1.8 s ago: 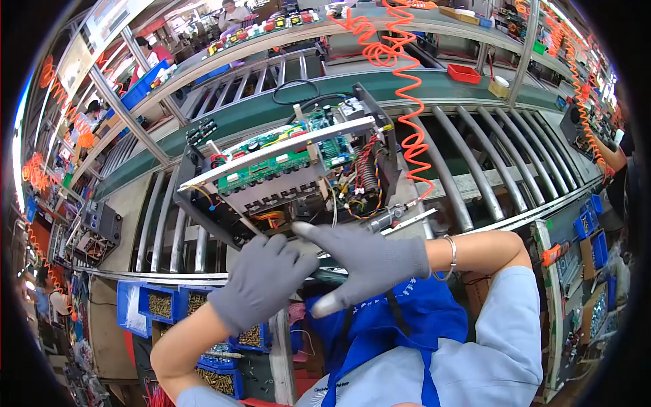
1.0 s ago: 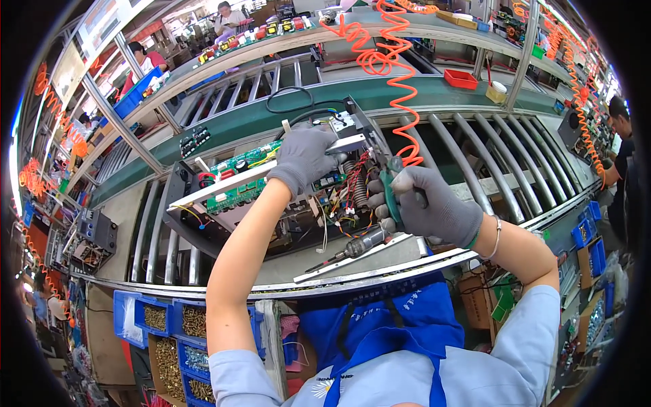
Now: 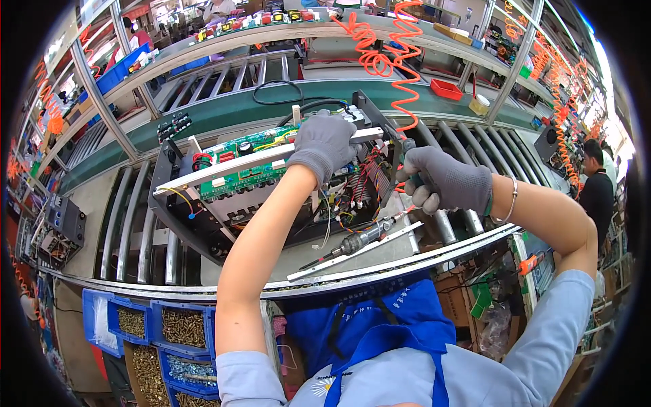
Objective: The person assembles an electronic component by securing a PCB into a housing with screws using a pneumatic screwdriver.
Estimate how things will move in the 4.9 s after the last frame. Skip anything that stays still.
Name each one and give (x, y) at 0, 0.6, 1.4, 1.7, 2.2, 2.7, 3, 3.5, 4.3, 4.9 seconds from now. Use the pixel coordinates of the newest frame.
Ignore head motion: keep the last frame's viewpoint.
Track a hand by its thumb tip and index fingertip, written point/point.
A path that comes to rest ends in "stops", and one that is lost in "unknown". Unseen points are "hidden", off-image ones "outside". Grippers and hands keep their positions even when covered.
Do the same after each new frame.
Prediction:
open black machine housing with green circuit board: (273, 180) (275, 179) (277, 175) (275, 175) (281, 174) (280, 178) (279, 180) (287, 186) (285, 184) (269, 180)
green-handled long-nose pliers: (409, 158) (411, 172) (382, 163) (383, 162) (426, 111) (349, 88) (346, 92) (347, 87) (346, 85) (341, 106)
left hand: (355, 150)/(344, 140) (356, 147)/(346, 138) (351, 149)/(339, 138) (350, 147)/(337, 139) (391, 144)/(357, 136) (391, 130)/(373, 145) (389, 134)/(374, 149) (388, 130)/(375, 143) (390, 131)/(374, 141) (399, 148)/(351, 175)
right hand: (406, 169)/(401, 178) (398, 172)/(405, 183) (377, 188)/(373, 182) (383, 186)/(380, 184) (423, 130)/(413, 123) (350, 109)/(358, 100) (351, 110)/(359, 99) (347, 107)/(357, 94) (345, 101)/(351, 96) (343, 125)/(350, 111)

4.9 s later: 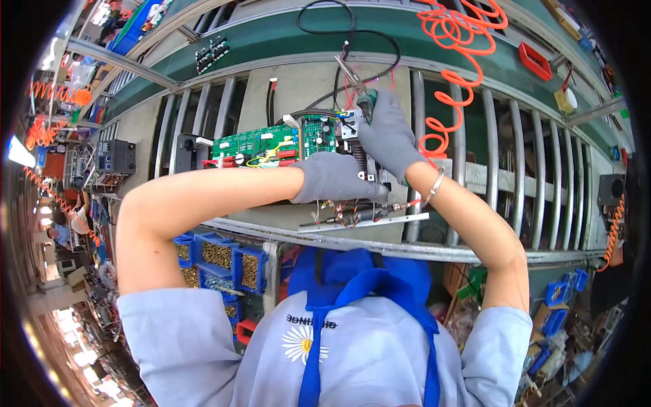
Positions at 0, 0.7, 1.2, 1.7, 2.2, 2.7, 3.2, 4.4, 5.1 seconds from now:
open black machine housing with green circuit board: (285, 155) (276, 170) (283, 161) (283, 161) (283, 161) (283, 161) (283, 161) (284, 152) (288, 153)
green-handled long-nose pliers: (363, 95) (360, 105) (315, 179) (343, 235) hidden hidden hidden hidden hidden
pneumatic screwdriver: (366, 214) (366, 214) (366, 214) (366, 214) (366, 214) (382, 223) (476, 287) (383, 187) (417, 253)
left hand: (387, 198)/(340, 196) (373, 206)/(344, 196) (309, 202)/(295, 170) (205, 299)/(207, 299) (354, 230)/(346, 210) (375, 235)/(367, 215) (444, 277)/(438, 234) (388, 186)/(358, 170) (381, 207)/(341, 169)
right hand: (360, 120)/(374, 100) (359, 123)/(372, 99) (319, 200)/(321, 155) (354, 247)/(352, 232) (387, 245)/(385, 239) (402, 244)/(398, 239) (508, 295)/(515, 248) (369, 138)/(361, 96) (422, 172)/(420, 106)

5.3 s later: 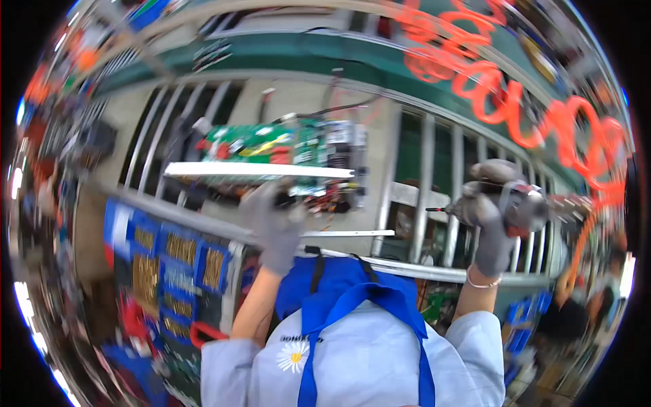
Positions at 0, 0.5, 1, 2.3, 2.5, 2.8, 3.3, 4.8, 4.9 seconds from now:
open black machine housing with green circuit board: (270, 158) (270, 158) (273, 162) (270, 131) (290, 134) (300, 140) stops
pneumatic screwdriver: (503, 209) (475, 281) (467, 283) stops
left hand: (296, 206)/(276, 184) (305, 217)/(299, 205) (292, 209)/(276, 192) (307, 42)/(288, 46) (362, 70)/(349, 70) (390, 106)/(386, 83) (374, 239)/(385, 219) (355, 209)/(355, 190) (352, 206)/(352, 187)
right hand: (479, 198)/(487, 168) (458, 275)/(465, 273) (435, 287)/(428, 284) (224, 248)/(230, 211) (208, 235)/(208, 200) (311, 221)/(322, 200) (383, 223)/(391, 208) (351, 227)/(345, 212) (352, 223)/(346, 208)

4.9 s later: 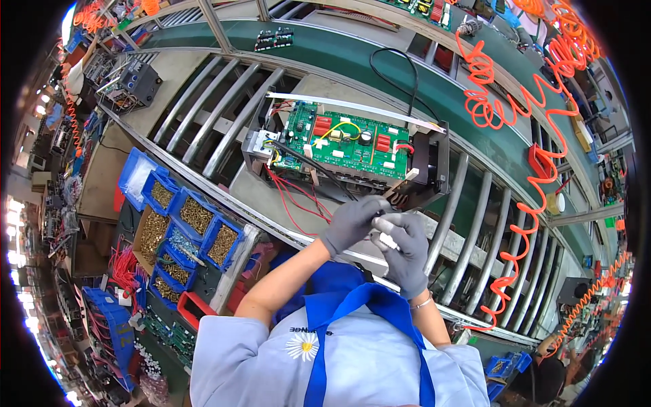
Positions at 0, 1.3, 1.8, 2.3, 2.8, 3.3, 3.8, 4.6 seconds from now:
open black machine housing with green circuit board: (348, 148) (333, 144) (330, 143) (329, 141) (328, 145) (322, 139) (337, 151) (334, 153)
left hand: (380, 223)/(386, 205) (254, 129)/(254, 127) (264, 127)/(258, 113) (262, 126)/(257, 111) (263, 131)/(258, 115) (269, 133)/(257, 111) (277, 253)/(270, 245) (283, 303)/(279, 289)
right hand: (377, 239)/(377, 223) (353, 140)/(359, 139) (351, 143)/(356, 138) (349, 135)/(354, 133) (354, 142)/(356, 139) (336, 143)/(340, 139) (341, 141)/(346, 136) (342, 142)/(346, 139)

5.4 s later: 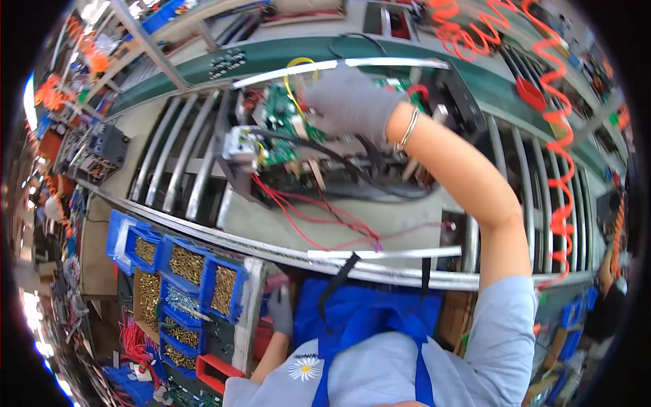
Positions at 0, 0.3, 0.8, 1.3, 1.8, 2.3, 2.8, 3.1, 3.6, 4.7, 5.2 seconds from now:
open black machine housing with green circuit board: (341, 127) (338, 140) (341, 137) (355, 140) (370, 149) (385, 148) (388, 147) (388, 147) (388, 147) (370, 144) (365, 144)
left hand: (283, 290)/(287, 288) (260, 209)/(232, 198) (257, 179)/(249, 165) (277, 200)/(271, 196) (274, 189)/(269, 175) (263, 189)/(255, 175) (334, 240)/(303, 212) (446, 220)/(450, 222) (427, 214)/(431, 214) (420, 284)/(421, 286) (352, 298)/(352, 292)
right hand: (316, 121)/(316, 107) (423, 90)/(436, 54) (459, 116)/(463, 108) (473, 114)/(479, 109) (492, 162)/(501, 146) (487, 169)/(496, 166) (493, 214)/(513, 193) (438, 266)/(445, 256) (435, 267)/(437, 260) (483, 154)/(500, 134) (416, 241)/(431, 211)

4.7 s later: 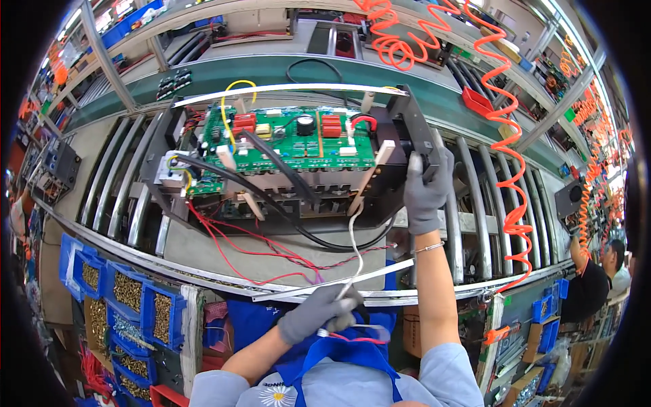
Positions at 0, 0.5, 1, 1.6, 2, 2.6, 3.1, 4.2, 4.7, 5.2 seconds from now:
open black machine housing with green circuit board: (295, 158) (286, 156) (286, 156) (286, 156) (286, 156) (274, 163) (267, 160) stops
left hand: (354, 303)/(358, 304) (280, 320)/(281, 313) (309, 283)/(313, 266) (254, 273)/(261, 263) (207, 235)/(200, 211) (182, 185)/(178, 174) (178, 181)/(174, 173) (184, 184)/(176, 149) (183, 180)/(150, 137) (188, 181)/(143, 140)
right hand: (415, 157)/(434, 133) (334, 257)/(345, 222) (313, 271)/(312, 263) (262, 289)/(247, 257) (225, 228)/(222, 213) (203, 170)/(204, 161) (204, 161)/(212, 152) (205, 161)/(206, 161) (201, 156)/(203, 160) (206, 162)/(207, 161)

